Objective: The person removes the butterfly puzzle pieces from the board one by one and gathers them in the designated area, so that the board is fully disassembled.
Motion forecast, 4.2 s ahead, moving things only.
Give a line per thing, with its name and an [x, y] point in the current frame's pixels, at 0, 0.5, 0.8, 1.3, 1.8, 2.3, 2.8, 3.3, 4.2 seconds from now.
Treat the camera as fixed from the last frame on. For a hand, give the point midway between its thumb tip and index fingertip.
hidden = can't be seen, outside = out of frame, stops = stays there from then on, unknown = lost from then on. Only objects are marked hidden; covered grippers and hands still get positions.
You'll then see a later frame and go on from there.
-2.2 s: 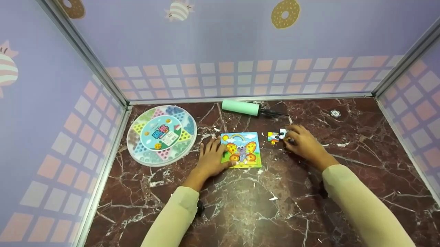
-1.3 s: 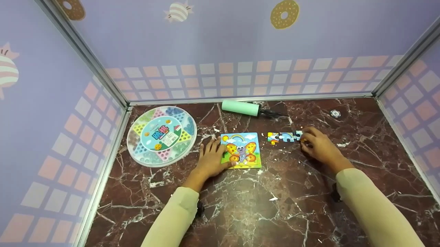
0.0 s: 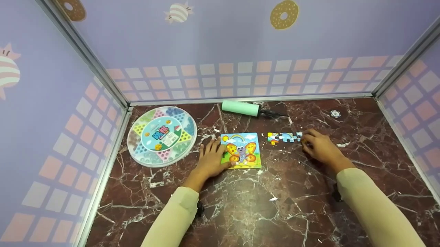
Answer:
right hand: [300, 140] [299, 141] [299, 141] [287, 138] [262, 143] [240, 149] [230, 150] [225, 149] [221, 150]

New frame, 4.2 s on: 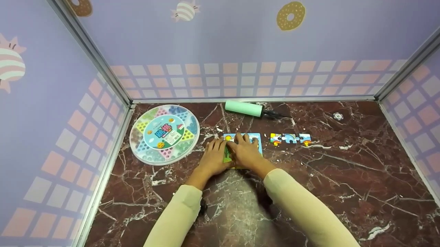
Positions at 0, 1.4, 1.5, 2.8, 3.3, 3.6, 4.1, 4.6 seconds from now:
green edge puzzle piece with yellow wing: [228, 151] [228, 151] [228, 151] [254, 149] [266, 151] [271, 151] [275, 150] [275, 151]
right hand: [224, 149] [224, 149] [225, 149] [249, 147] [261, 149] [268, 150] [272, 151] [272, 151]

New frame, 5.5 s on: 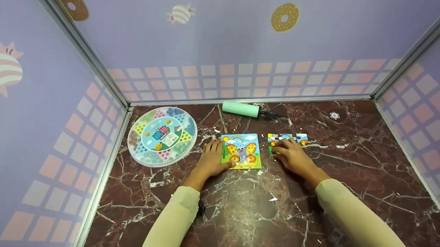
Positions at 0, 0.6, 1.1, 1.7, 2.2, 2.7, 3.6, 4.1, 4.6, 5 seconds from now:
right hand: [269, 150] [259, 149] [247, 149] [242, 149] [237, 147] [234, 146] [232, 147] stops

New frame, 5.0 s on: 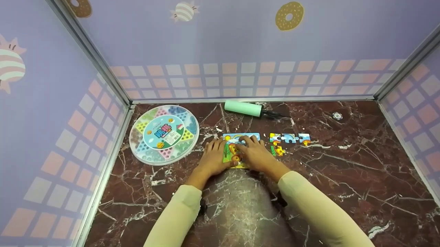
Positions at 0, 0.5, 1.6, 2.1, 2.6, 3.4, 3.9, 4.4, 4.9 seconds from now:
purple butterfly body puzzle piece: [241, 152] [245, 153] [247, 149] [259, 149] [272, 148] [294, 152] stops
right hand: [233, 149] [236, 151] [249, 153] [261, 154] [274, 153] [288, 152] stops

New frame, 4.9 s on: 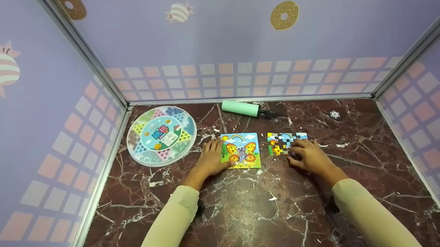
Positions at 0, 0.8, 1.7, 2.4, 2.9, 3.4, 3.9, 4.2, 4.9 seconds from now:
right hand: [285, 152] [282, 151] [254, 147] [246, 146] [244, 146] [243, 147] stops

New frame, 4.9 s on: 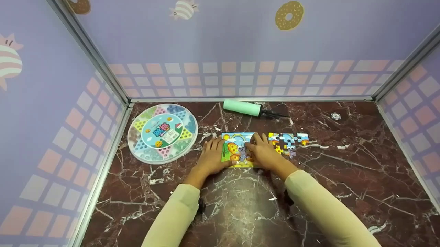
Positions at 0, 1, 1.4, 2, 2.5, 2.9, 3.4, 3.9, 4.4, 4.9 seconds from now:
yellow wing edge puzzle piece: [250, 150] [252, 149] [254, 148] [262, 147] [273, 146] [277, 144] [290, 147] [302, 151] stops
right hand: [243, 149] [247, 148] [251, 150] [261, 149] [272, 148] [276, 146] [288, 146] [298, 149] stops

